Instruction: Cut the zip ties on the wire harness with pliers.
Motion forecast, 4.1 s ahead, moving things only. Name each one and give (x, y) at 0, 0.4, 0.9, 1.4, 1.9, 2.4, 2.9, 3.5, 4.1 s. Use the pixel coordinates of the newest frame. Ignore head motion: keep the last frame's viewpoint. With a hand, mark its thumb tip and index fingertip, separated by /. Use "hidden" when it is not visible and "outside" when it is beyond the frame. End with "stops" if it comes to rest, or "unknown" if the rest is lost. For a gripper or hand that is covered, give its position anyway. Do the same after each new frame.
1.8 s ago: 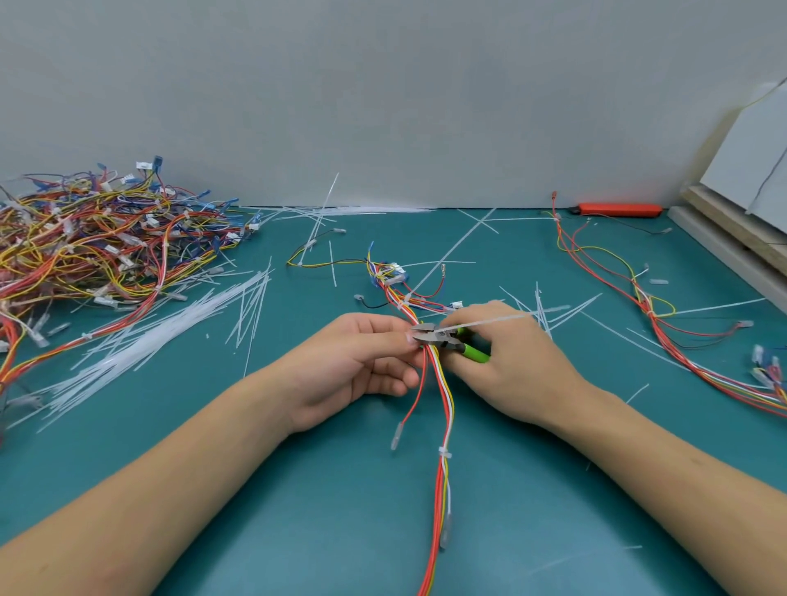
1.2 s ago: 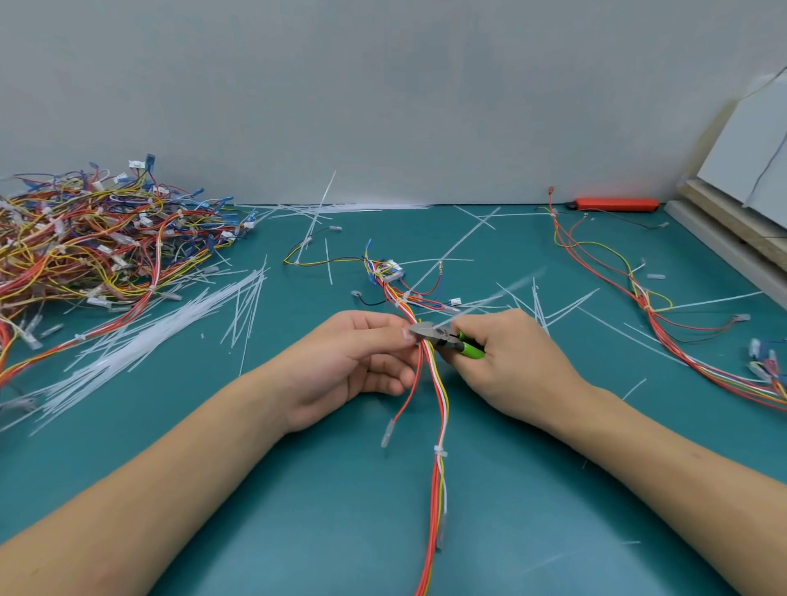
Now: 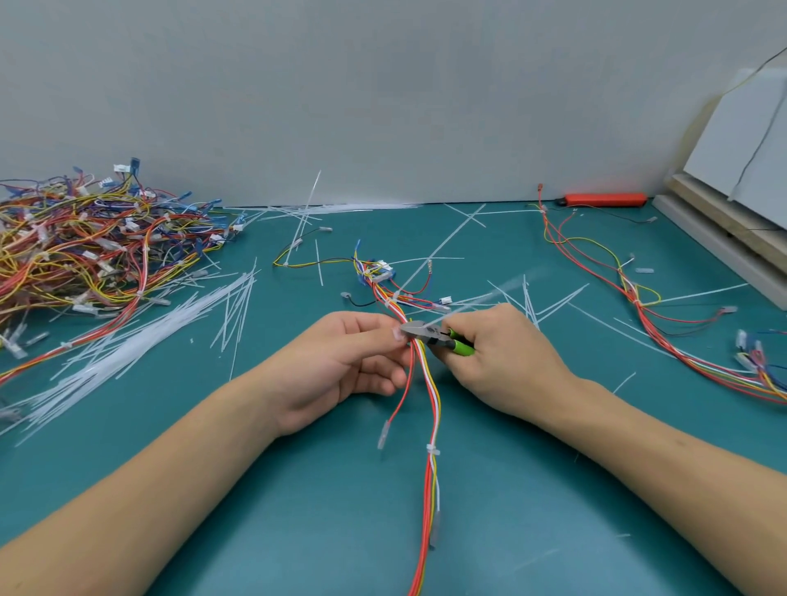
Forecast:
right hand: (432, 339)/(464, 352) (434, 338)/(446, 354) (440, 340)/(458, 350) (434, 338)/(464, 351) (435, 340)/(447, 348) (440, 343)/(465, 352) (434, 341)/(446, 350) (433, 341)/(443, 348) (433, 343)/(452, 356)

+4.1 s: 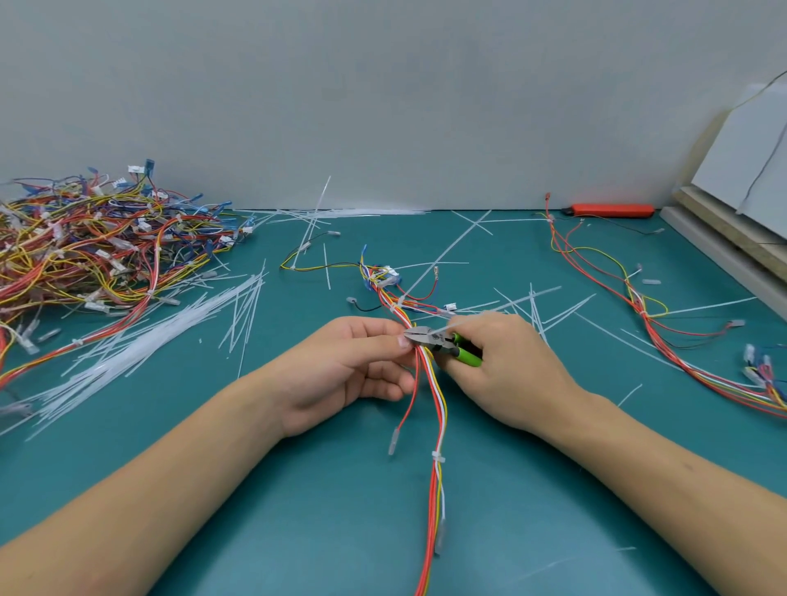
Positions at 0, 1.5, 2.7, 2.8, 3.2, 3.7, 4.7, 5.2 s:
right hand: (440, 350)/(458, 362) (434, 351)/(449, 362) (436, 349)/(441, 353) (436, 351)/(441, 354) (441, 348)/(465, 363) (445, 354)/(450, 364) (438, 352)/(448, 362) (441, 352)/(440, 363)

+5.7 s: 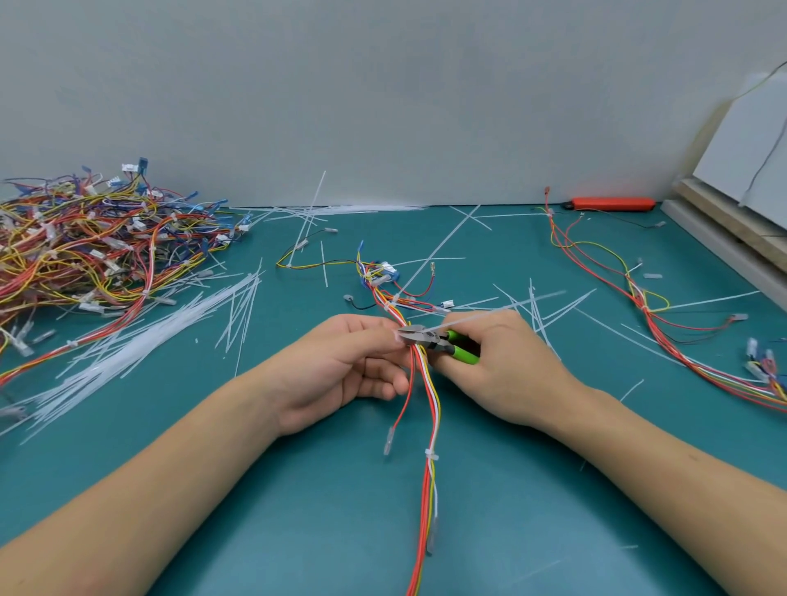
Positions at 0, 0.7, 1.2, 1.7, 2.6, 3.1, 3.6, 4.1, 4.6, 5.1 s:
right hand: (431, 346)/(440, 362) (435, 343)/(444, 352) (432, 341)/(454, 356) (433, 341)/(453, 361) (431, 343)/(465, 356) (435, 346)/(443, 357) (434, 342)/(458, 357) (437, 347)/(443, 358) stops

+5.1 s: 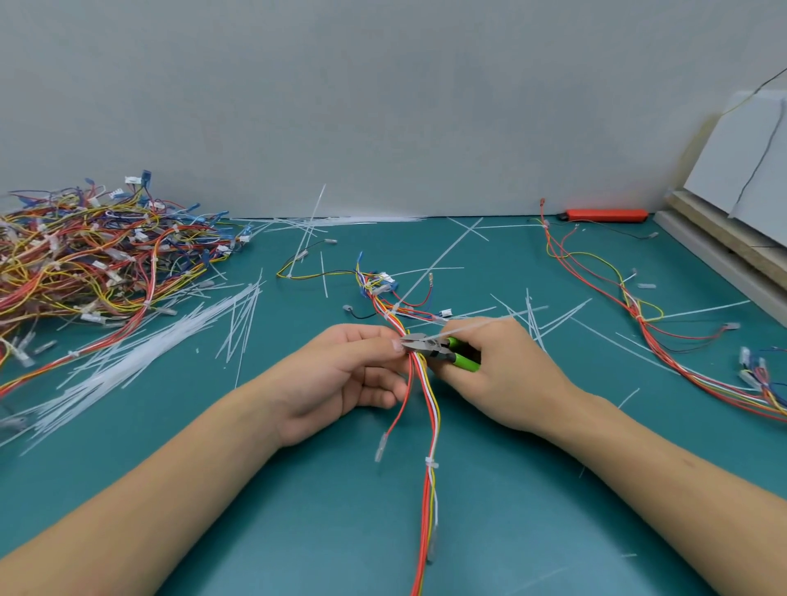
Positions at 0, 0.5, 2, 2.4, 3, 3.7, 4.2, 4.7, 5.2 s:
left hand: (408, 348)/(418, 357) (408, 346)/(415, 358) (415, 346)/(418, 364) (419, 348)/(418, 366) (413, 327)/(417, 353) (392, 328)/(409, 331) (397, 328)/(412, 332) stops
right hand: (432, 357)/(445, 371) (440, 352)/(466, 369) (426, 358)/(431, 367) (425, 353)/(435, 368) (430, 352)/(440, 367) (456, 360)/(449, 359) (450, 364)/(433, 341) (447, 360)/(458, 370) (444, 359)/(457, 372)

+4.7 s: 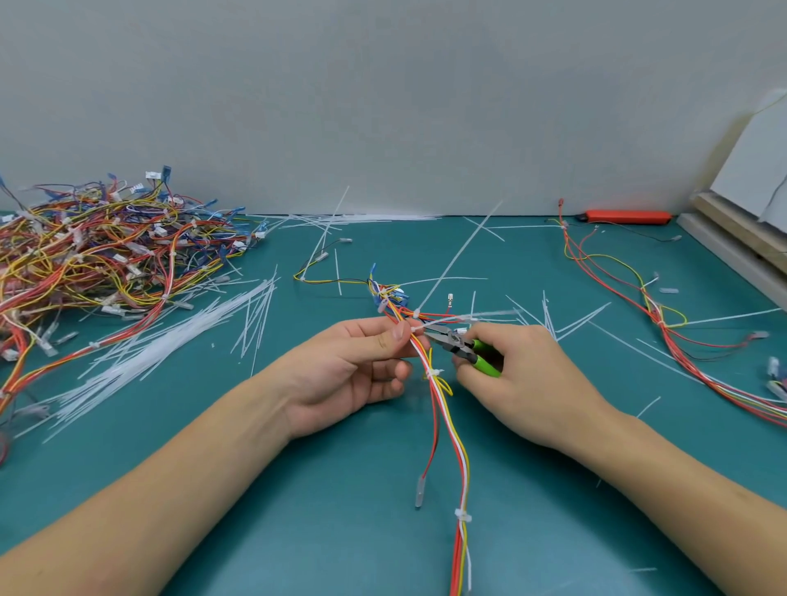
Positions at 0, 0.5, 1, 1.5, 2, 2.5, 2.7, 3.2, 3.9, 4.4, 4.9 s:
red, yellow and white wire harness: (430, 371) (431, 373) (435, 378) (440, 377) stops
left hand: (411, 331)/(427, 336) (413, 332)/(427, 337) (422, 345)/(430, 354) (425, 350)/(431, 362) stops
right hand: (461, 362)/(472, 373) (458, 360)/(471, 374) (454, 360)/(465, 371) (454, 369)/(457, 377) (450, 375)/(455, 377) (453, 366)/(461, 375) (454, 368)/(455, 372) (451, 376)/(437, 369) (453, 373)/(434, 369) (446, 371)/(451, 371) (459, 369)/(474, 379)

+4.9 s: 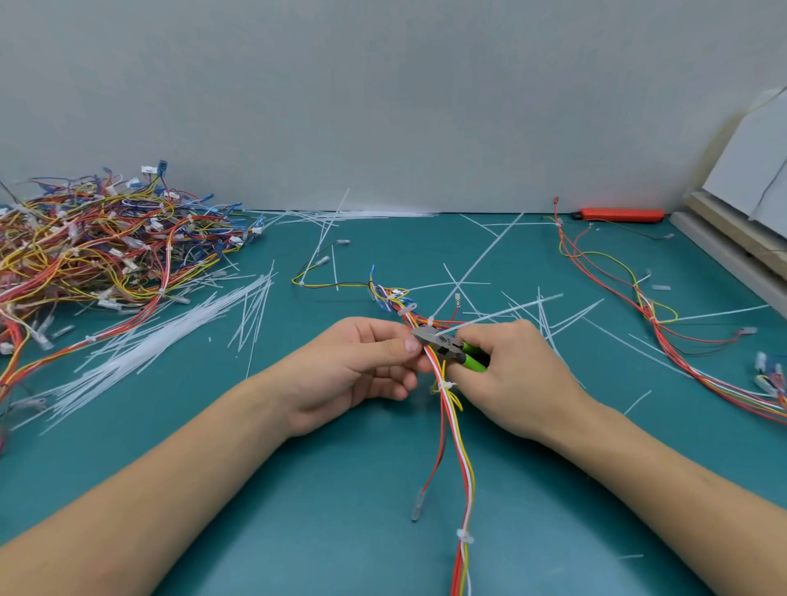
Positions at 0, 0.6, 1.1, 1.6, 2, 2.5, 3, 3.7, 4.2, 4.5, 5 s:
green-handled cutting pliers: (455, 351) (455, 352) (455, 350) (457, 352) (460, 352) (459, 345) (449, 333) stops
red, yellow and white wire harness: (439, 372) (439, 372) (439, 370) (441, 372) (441, 372) (438, 366) (411, 350) (413, 354) stops
left hand: (423, 347)/(431, 358) (422, 345)/(434, 356) (425, 344)/(433, 357) (424, 345)/(433, 358) (426, 346)/(430, 358) (419, 339)/(427, 351) (404, 324)/(411, 338) (412, 331)/(414, 341) stops
right hand: (455, 363)/(469, 372) (445, 360)/(443, 361) (443, 355)/(460, 367) (446, 365)/(445, 362) (455, 391)/(438, 331) (467, 371)/(465, 341) (458, 352)/(484, 358) (448, 361)/(464, 357) (449, 361)/(453, 345) (449, 363)/(446, 333) (458, 361)/(474, 362)

